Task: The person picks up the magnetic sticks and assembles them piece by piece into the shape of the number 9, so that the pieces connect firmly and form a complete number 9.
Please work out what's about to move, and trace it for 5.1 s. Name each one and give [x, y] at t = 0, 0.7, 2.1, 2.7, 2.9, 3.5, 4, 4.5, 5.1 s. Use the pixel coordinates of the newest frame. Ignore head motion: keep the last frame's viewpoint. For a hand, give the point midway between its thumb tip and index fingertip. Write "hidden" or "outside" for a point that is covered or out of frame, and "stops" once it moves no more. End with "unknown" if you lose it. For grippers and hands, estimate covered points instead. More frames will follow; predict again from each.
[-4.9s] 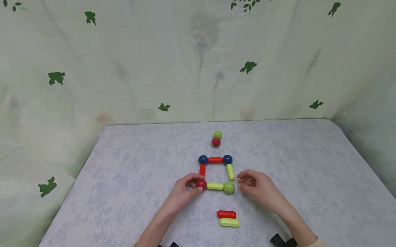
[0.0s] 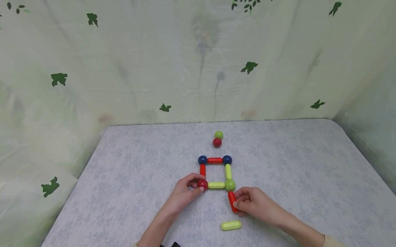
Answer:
red magnetic ball: [217, 143] [217, 143] [217, 143] [219, 145] [221, 144] [233, 148] [242, 170] [246, 196] [240, 216]
right hand: [228, 203] [227, 200] [215, 143] [212, 146] [213, 145] [225, 149] [235, 172] [237, 196] [231, 216]

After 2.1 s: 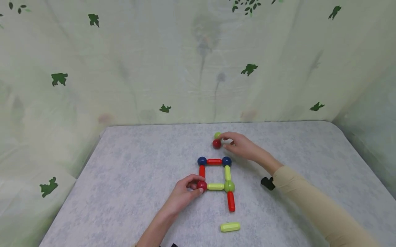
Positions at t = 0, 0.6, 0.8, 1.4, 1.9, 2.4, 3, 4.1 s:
red magnetic ball: [217, 144] [219, 146] [221, 146] [233, 149] [242, 172] [245, 198] [239, 218] [234, 218]
right hand: [215, 144] [211, 147] [213, 146] [225, 150] [234, 173] [237, 198] [231, 218] [226, 218]

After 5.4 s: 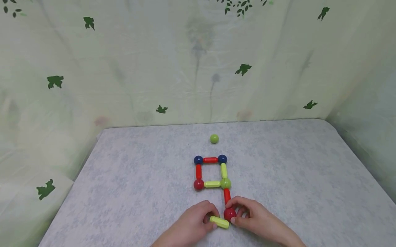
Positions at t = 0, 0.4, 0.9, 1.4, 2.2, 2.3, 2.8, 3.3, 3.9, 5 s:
lime green magnetic stick: [220, 222] [213, 215] stops
lime green magnetic ball: [214, 139] [214, 139] [214, 139] [214, 139] [214, 139] [214, 139] [215, 139] [209, 138] [195, 140] [176, 195]
left hand: [213, 222] [207, 215] [207, 215] [201, 182] [203, 139] [204, 137] [211, 138] [205, 137] [191, 139] [173, 194]

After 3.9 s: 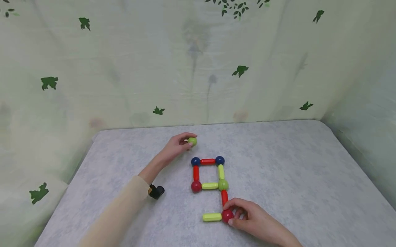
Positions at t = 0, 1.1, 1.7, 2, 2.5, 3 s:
lime green magnetic ball: [192, 141] [173, 197] [193, 217] [193, 216] stops
left hand: [189, 140] [171, 196] [190, 216] [191, 216] stops

